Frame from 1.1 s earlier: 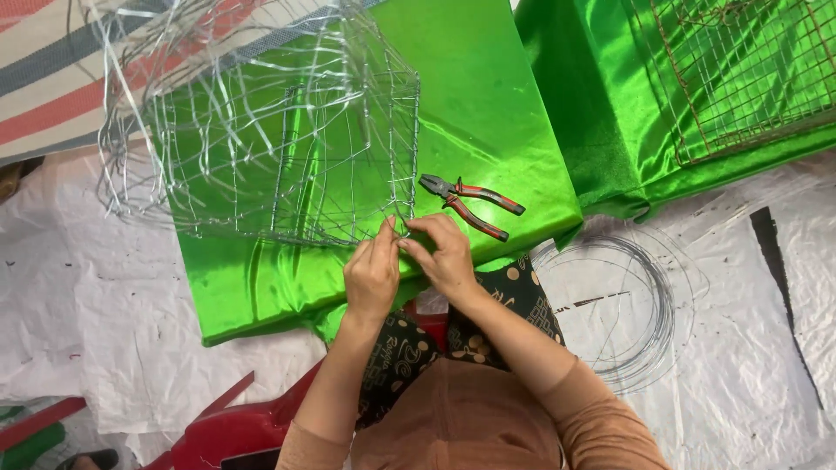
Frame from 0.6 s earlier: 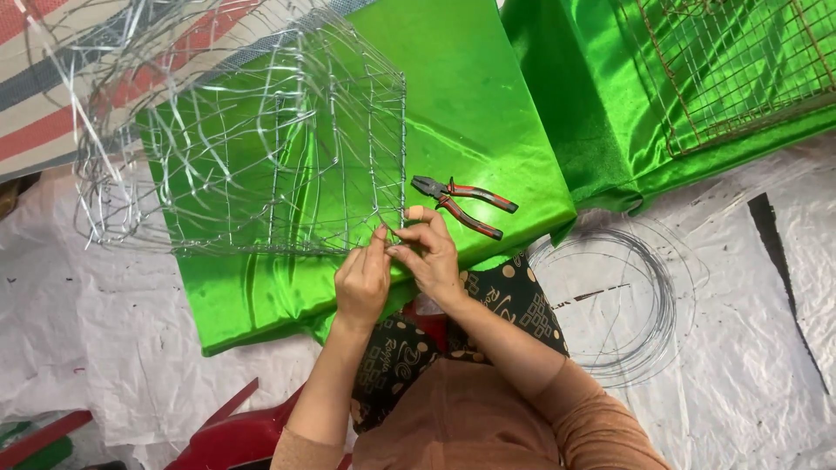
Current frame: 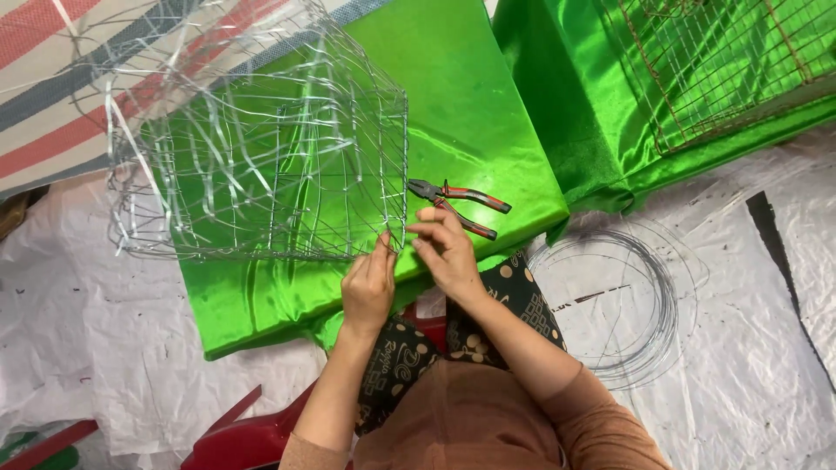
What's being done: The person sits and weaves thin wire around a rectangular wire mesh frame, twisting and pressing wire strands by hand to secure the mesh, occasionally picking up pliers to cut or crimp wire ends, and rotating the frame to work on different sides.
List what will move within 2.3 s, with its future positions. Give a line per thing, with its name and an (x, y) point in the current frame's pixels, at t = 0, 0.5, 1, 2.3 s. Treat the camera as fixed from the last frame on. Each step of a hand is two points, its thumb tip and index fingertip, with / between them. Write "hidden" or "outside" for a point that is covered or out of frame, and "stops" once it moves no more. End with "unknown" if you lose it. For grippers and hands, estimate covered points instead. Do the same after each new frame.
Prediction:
silver wire mesh frame: (261, 144) (272, 143) (273, 144) (272, 187)
left hand: (390, 256)/(386, 237) (402, 262)/(404, 259) (400, 262)/(404, 268) (392, 338)/(393, 327)
right hand: (415, 241)/(409, 226) (400, 255)/(405, 235) (396, 254)/(400, 239) (540, 302)/(537, 296)

